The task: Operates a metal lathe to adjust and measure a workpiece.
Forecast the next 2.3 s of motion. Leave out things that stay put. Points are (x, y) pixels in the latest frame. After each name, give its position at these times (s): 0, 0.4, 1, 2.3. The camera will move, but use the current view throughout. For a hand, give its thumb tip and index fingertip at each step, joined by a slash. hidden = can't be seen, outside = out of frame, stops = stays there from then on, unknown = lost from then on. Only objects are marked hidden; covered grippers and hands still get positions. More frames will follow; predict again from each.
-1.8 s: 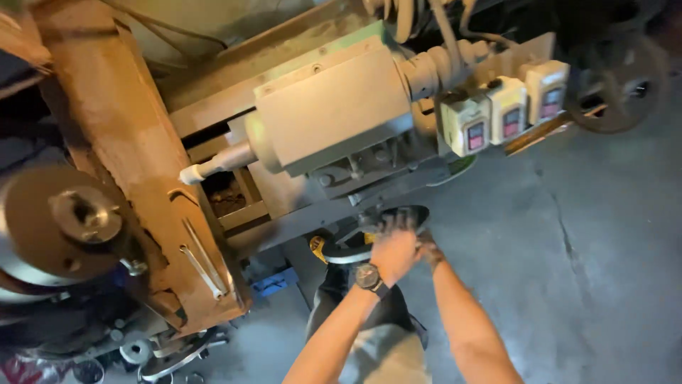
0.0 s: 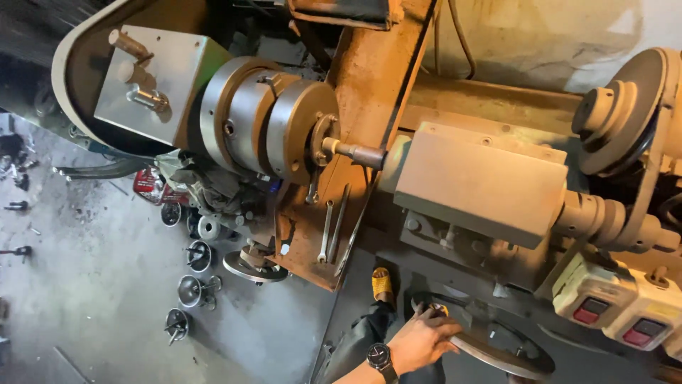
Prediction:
small metal handwheel: (255, 267) (255, 267) (268, 257) (263, 258)
large metal handwheel: (482, 336) (450, 320) stops
left hand: (456, 353)/(460, 331) (271, 285)/(269, 273) (248, 264)/(248, 263) (252, 264)/(252, 260)

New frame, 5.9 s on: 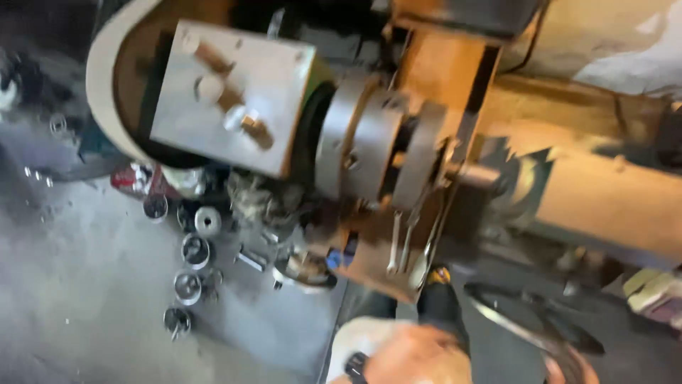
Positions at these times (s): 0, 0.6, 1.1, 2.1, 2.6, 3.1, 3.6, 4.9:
metal rod: (408, 241) (408, 241) (408, 241) (437, 275) (340, 288) (372, 278) (382, 277) (354, 283)
round lathe chuck with workpiece: (378, 147) (378, 147) (378, 147) (316, 138) (260, 172) (260, 172) (314, 124) (278, 169)
small metal handwheel: (304, 277) (315, 257) (272, 280) (272, 280) (301, 267) (247, 286) stops
large metal handwheel: (533, 325) (493, 331) stops
left hand: (432, 347)/(439, 336) (324, 274)/(319, 263) (253, 249)/(243, 235) (309, 183)/(289, 161) (282, 249)/(264, 251) (264, 197)/(255, 176) (305, 69)/(285, 55) (299, 148)/(289, 120)
right hand: (556, 355)/(572, 350) (372, 309)/(372, 293) (410, 262)/(414, 254) (453, 261)/(439, 264) (332, 290)/(329, 290) (370, 273)/(363, 276) (381, 269)/(374, 272) (349, 279)/(346, 279)

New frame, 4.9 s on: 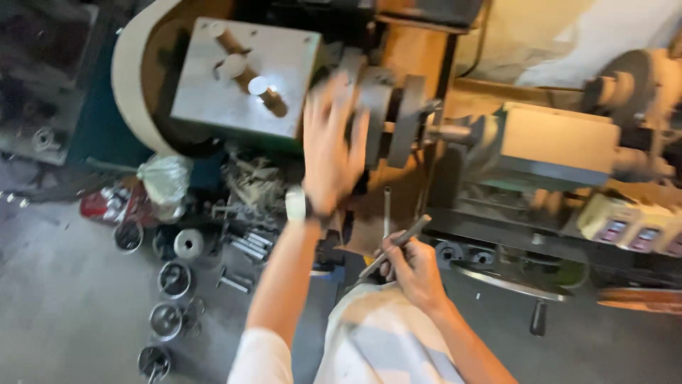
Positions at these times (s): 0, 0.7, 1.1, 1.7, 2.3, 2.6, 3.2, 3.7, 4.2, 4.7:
metal rod: (395, 246) (391, 242) (382, 244) (395, 237) (393, 242) (389, 239) (391, 242) (400, 244) (389, 240) (475, 194)
round lathe chuck with workpiece: (375, 112) (380, 100) (380, 100) (378, 97) (365, 105) (374, 106) (374, 106) (348, 95) (366, 99) (339, 103)
small metal handwheel: (300, 258) (300, 258) (315, 254) (313, 258) (313, 258) (307, 259) (302, 254) stops
left hand: (362, 114)/(355, 90) (329, 194)/(323, 178) (305, 240)/(278, 242) (360, 87)/(349, 65) (332, 167)/(315, 151) (293, 248)/(280, 245) (315, 177)/(318, 160) (331, 58)/(312, 47) (328, 131)/(314, 114) (319, 171)/(296, 152)
right hand: (389, 245)/(384, 247) (384, 239)/(380, 245) (375, 243)/(371, 246) (388, 234)/(384, 241) (387, 239)/(382, 243) (382, 237)/(378, 242) (384, 241)/(381, 243) (397, 239)/(391, 243) (383, 237)/(379, 242) (467, 192)/(451, 190)

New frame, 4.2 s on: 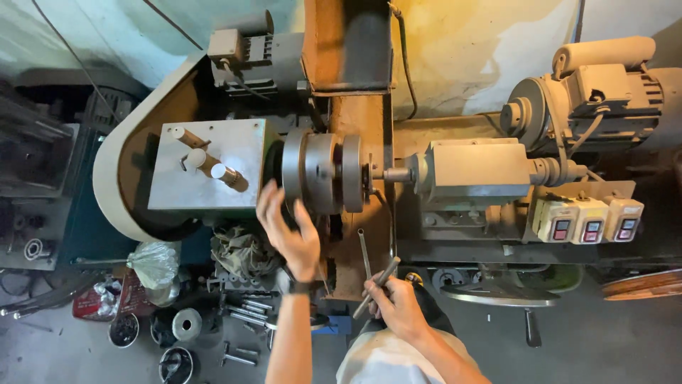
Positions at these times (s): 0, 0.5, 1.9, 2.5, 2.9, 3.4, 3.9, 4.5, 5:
metal rod: (376, 287) (438, 233) (390, 80) (439, 104) (447, 104) (446, 104) (444, 104) (356, 101) (371, 92)
round lathe chuck with workpiece: (322, 172) (304, 172) (313, 169) (309, 168) (309, 169) (307, 173) stops
left hand: (297, 200)/(281, 189) (299, 233)/(275, 220) (299, 128)/(280, 141) (296, 177)/(261, 160) (295, 194)/(270, 181) (293, 154)/(267, 137) (293, 170)/(274, 152) (299, 124)/(281, 134) (305, 127)/(284, 137)
right hand: (369, 285)/(367, 290) (429, 233)/(416, 232) (383, 78)/(382, 82) (429, 109)/(432, 109) (437, 107)/(438, 106) (441, 108)/(439, 105) (435, 108)/(437, 107) (344, 108)/(353, 121) (362, 90)/(368, 103)

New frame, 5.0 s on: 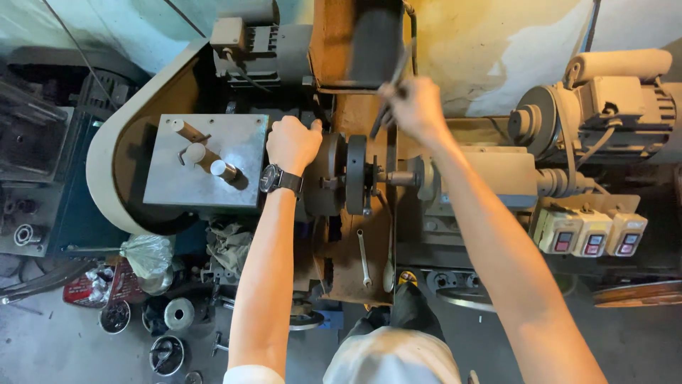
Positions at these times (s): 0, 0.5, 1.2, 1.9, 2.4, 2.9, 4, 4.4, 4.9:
metal rod: (392, 91) (457, 114) (462, 112) (458, 116) (449, 104) (376, 107) (444, 108) stops
left hand: (320, 123)/(297, 132) (310, 209)/(285, 197) (311, 197)/(287, 186) (309, 201)/(285, 186) (308, 131)/(293, 138) (318, 127)/(297, 138) (305, 200)/(280, 187) (306, 169)/(281, 150) (322, 126)/(298, 110)
right hand: (382, 88)/(388, 102) (450, 115)/(455, 115) (453, 116)/(458, 115) (450, 120)/(459, 121) (434, 108)/(436, 112) (366, 109)/(373, 124) (434, 111)/(449, 114) (438, 108)/(446, 109) (438, 114)/(448, 116)

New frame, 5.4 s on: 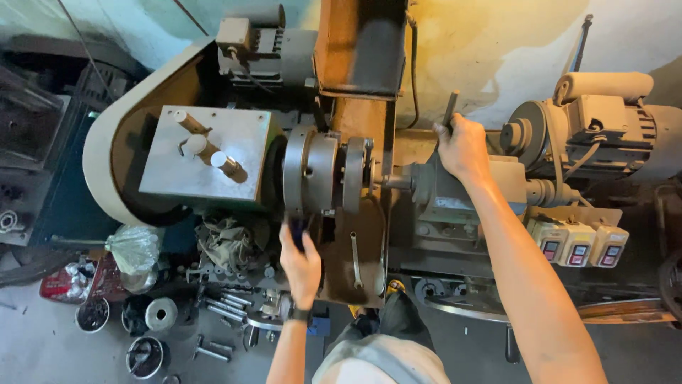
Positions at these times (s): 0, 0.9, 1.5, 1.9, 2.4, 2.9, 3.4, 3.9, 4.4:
metal rod: (445, 123) (400, 302) (485, 116) (469, 118) (464, 121) (472, 123) (429, 245) (461, 236) (484, 130)
round lathe chuck with workpiece: (322, 172) (350, 163) (337, 168) (330, 163) (328, 166) (326, 167) (340, 160) (340, 160) (330, 168)
small metal handwheel: (275, 322) (300, 312) (296, 327) (296, 327) (296, 327) (296, 327) (288, 309) (295, 303) (294, 322)
left hand: (306, 234)/(285, 218) (287, 305)/(272, 312) (327, 129)/(313, 114) (310, 145)/(292, 130) (310, 129)/(293, 111) (310, 231)/(294, 215) (272, 299)/(256, 310) (283, 294)/(264, 301) (322, 118)/(302, 115)
right hand: (437, 125)/(444, 128) (392, 304)/(386, 303) (475, 111)/(475, 116) (459, 113)/(457, 117) (453, 115)/(454, 120) (461, 117)/(460, 124) (424, 240)/(426, 242) (455, 232)/(449, 232) (478, 121)/(473, 128)

